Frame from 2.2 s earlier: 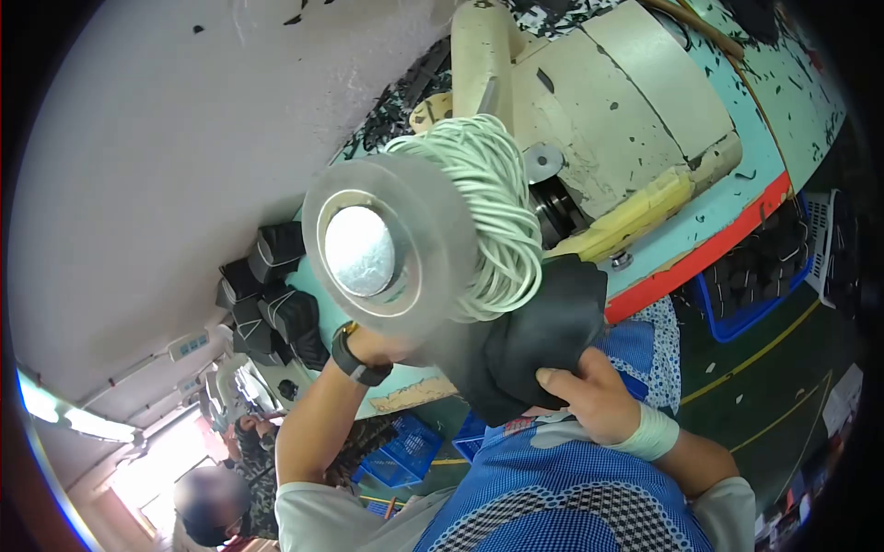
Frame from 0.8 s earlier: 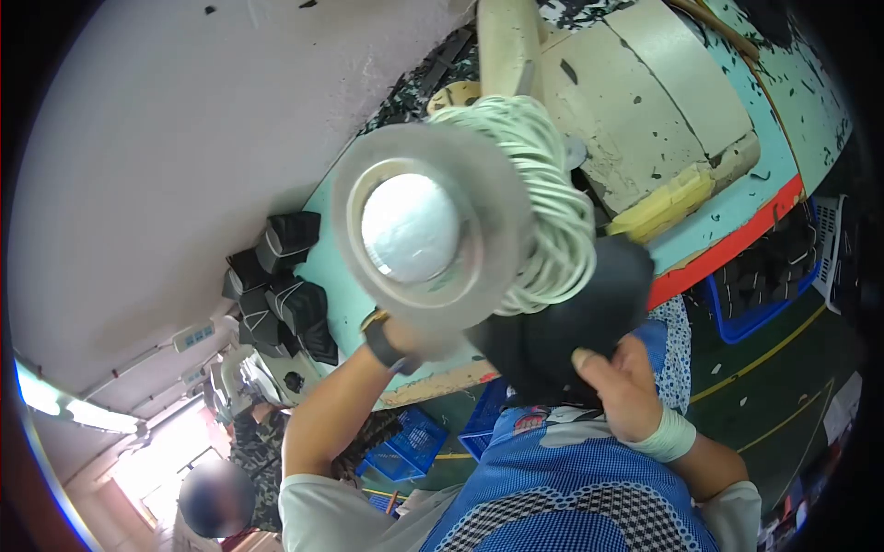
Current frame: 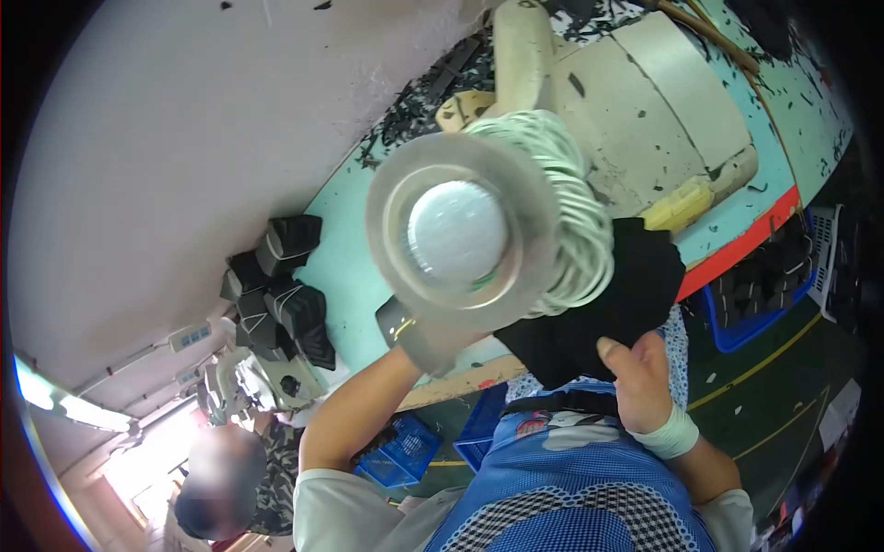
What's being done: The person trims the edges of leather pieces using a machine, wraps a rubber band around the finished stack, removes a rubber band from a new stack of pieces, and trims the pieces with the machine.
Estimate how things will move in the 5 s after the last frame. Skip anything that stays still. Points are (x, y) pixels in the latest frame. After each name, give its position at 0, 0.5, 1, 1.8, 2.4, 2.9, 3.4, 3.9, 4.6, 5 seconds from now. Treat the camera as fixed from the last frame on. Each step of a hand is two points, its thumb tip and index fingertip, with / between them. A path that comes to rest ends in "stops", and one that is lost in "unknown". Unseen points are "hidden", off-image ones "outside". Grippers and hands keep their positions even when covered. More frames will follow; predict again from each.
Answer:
stack of black leather pieces: (608, 306) (558, 368) (569, 342) (546, 343) (546, 349) (594, 318) (566, 347) (681, 195) outside (711, 348)
left hand: (516, 271)/(522, 259) (571, 324)/(551, 320) (552, 342)/(550, 315) (497, 291)/(492, 240) (495, 307)/(495, 251) (520, 296)/(527, 247) (533, 290)/(530, 249) (619, 381)/(627, 335) (778, 360)/(779, 319) (748, 378)/(705, 294)
right hand: (593, 349)/(592, 320) (719, 212)/(712, 143) (598, 380)/(584, 359) (563, 347)/(544, 330) (566, 356)/(549, 349) (579, 347)/(562, 328) (574, 363)/(558, 336) (695, 281)/(711, 235) (758, 90)/(747, 52) (736, 346)/(694, 308)

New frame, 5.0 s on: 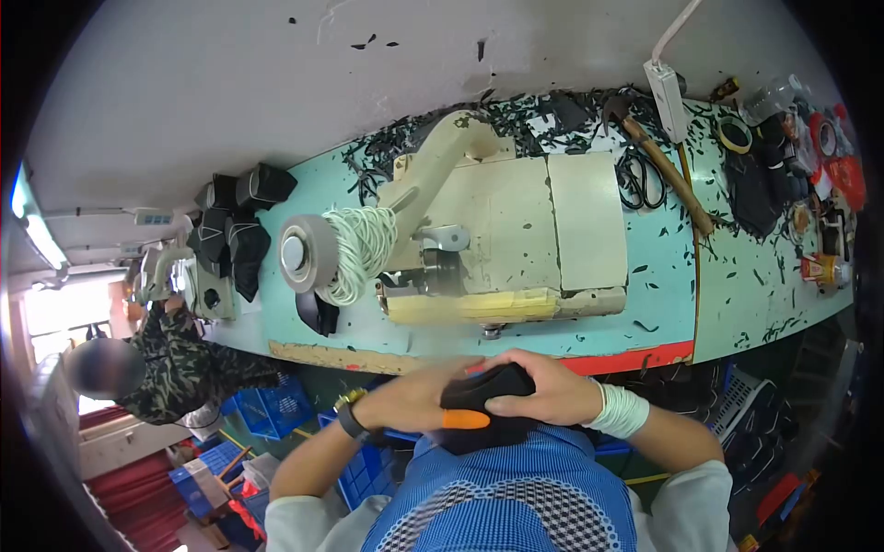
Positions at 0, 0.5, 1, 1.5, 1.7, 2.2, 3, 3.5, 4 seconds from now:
stack of black leather pieces: (486, 407) (477, 406) (389, 363) (347, 316) (334, 316) (522, 231) stops
left hand: (488, 436)/(495, 367) (466, 410)/(466, 390) (372, 357)/(387, 354) (347, 279)/(378, 286) (341, 284)/(371, 286) (338, 289)/(369, 282) (367, 283)/(389, 271) (362, 368)/(380, 363) (373, 338)/(375, 335)
right hand: (490, 409)/(479, 371) (452, 242)/(443, 227) (457, 268)/(445, 268) (432, 289)/(432, 263) (482, 286)/(483, 269) (466, 333)/(456, 314) (454, 315)/(443, 293) (510, 278)/(521, 234) (451, 228)/(432, 173)

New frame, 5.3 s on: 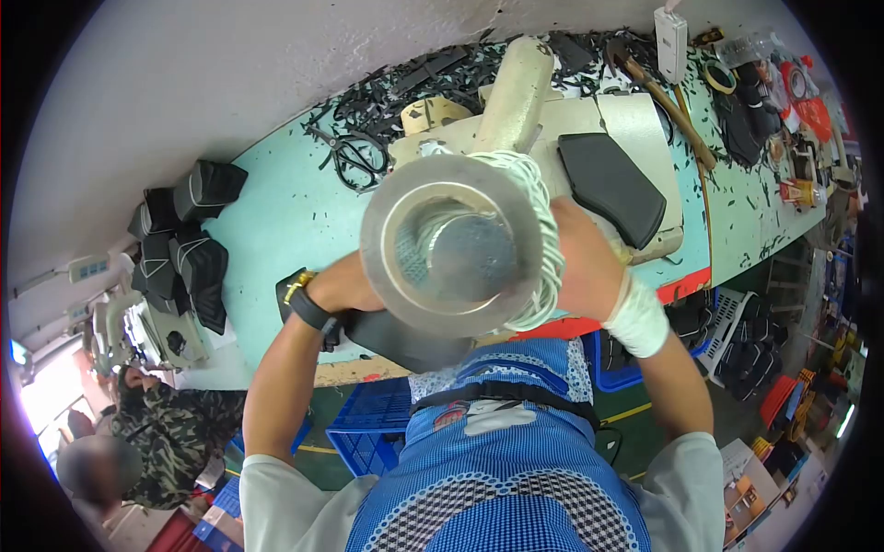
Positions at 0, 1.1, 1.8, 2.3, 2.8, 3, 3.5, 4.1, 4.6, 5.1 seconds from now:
left hand: (352, 240)/(366, 206) (348, 242)/(371, 229) (299, 261)/(321, 233) (408, 338)/(417, 331) (403, 326)/(404, 308) (309, 295)/(312, 288) (319, 239)/(333, 215) (328, 245)/(353, 238) (311, 242)/(341, 235) (336, 254)/(357, 242)
right hand: (527, 248)/(523, 227) (570, 298)/(555, 280) (570, 301)/(559, 280) (622, 221)/(632, 197) (595, 230)/(613, 177) (551, 311)/(540, 296) (526, 274)/(513, 228) (567, 299)/(557, 284) (540, 288)/(531, 265) (589, 281)/(579, 256)

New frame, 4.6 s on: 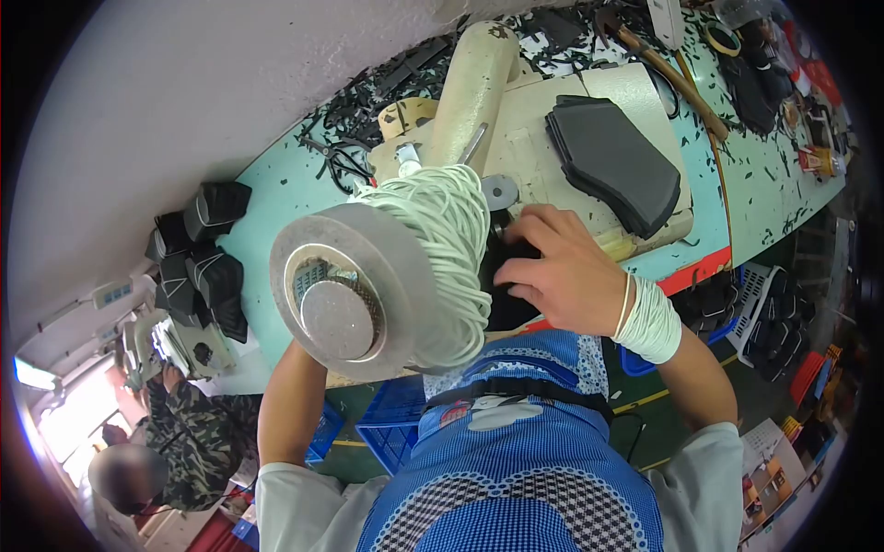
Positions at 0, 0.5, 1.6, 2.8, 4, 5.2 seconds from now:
stack of black leather pieces: (615, 163) (615, 163) (615, 163) (620, 153) (688, 225) (688, 225)
stack of black leather pieces: (310, 322) (310, 322) (310, 322) (310, 322) (310, 322) (404, 325)
left hand: (309, 255)/(338, 244) (333, 264)/(355, 249) (318, 261)/(333, 238) (550, 180)/(586, 186) (303, 329)/(297, 321) (405, 304)/(417, 297)
right hand: (529, 289)/(515, 267) (578, 281)/(562, 257) (541, 294)/(534, 280) (683, 118)/(678, 102) (639, 304)/(652, 293) (324, 244)/(349, 148)

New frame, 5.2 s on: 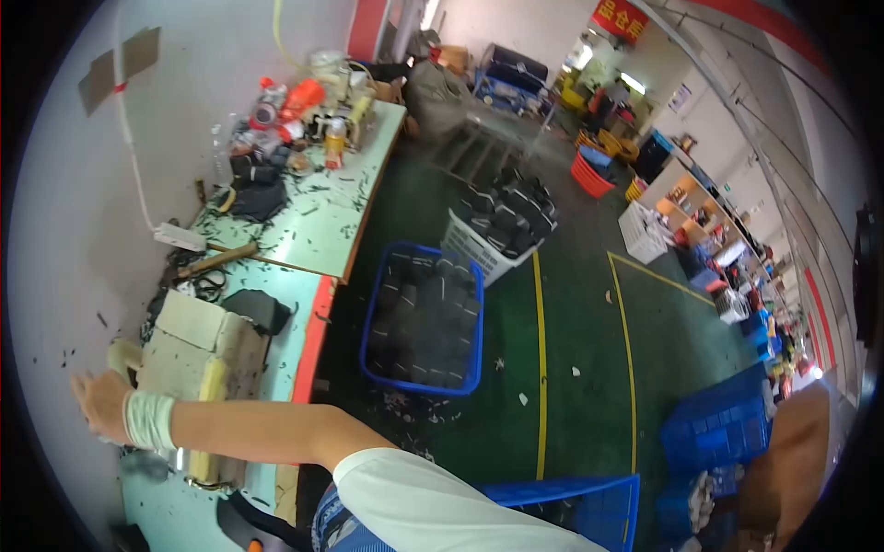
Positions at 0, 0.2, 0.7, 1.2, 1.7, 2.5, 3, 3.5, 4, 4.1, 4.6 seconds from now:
stack of black leather pieces: (251, 524) (220, 510) (219, 512) (197, 498) (198, 484) (194, 466) (187, 470) (191, 460) (196, 456) stops
left hand: (224, 505)/(234, 501) (227, 462)/(218, 443) (234, 532)/(180, 488) (197, 510)/(193, 481) (192, 484)/(193, 470) (186, 475)/(180, 460) (178, 461)/(186, 465) (184, 475)/(179, 453) (186, 479)/(185, 468) (182, 478)/(184, 470) (182, 473)/(187, 470)
right hand: (103, 429)/(89, 391) (244, 519)/(216, 462) (250, 489)/(243, 495) (227, 489)/(234, 501) (227, 474)/(227, 480) (218, 462)/(215, 464) (212, 458)/(206, 455) (212, 457)/(208, 452) (218, 456)/(211, 449) (217, 453)/(210, 445) (217, 452)/(211, 439)

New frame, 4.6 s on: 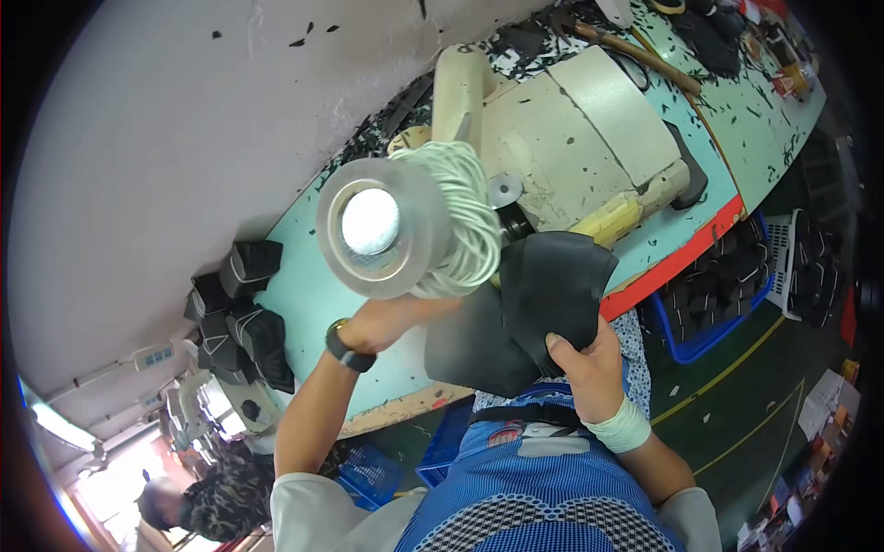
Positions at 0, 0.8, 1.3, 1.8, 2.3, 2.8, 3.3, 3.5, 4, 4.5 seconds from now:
stack of black leather pieces: (525, 317) (535, 315) (536, 313) (542, 310) (555, 303) (558, 301) (562, 364) (577, 367) (551, 427) (504, 384)
left hand: (445, 295)/(451, 288) (441, 296)/(453, 295) (446, 306)/(455, 299) (452, 301)/(457, 295) (458, 303)/(466, 305) (458, 294)/(479, 300) (548, 397)/(582, 321) (578, 391)/(596, 336) (479, 449)/(553, 357) (445, 397)/(469, 316)
right hand: (552, 338)/(551, 306) (560, 340)/(575, 289) (558, 341)/(578, 289) (563, 343)/(581, 293) (567, 342)/(587, 293) (569, 344)/(588, 294) (606, 389)/(567, 342) (598, 385)/(622, 334) (576, 446)/(541, 393) (555, 406)/(515, 373)

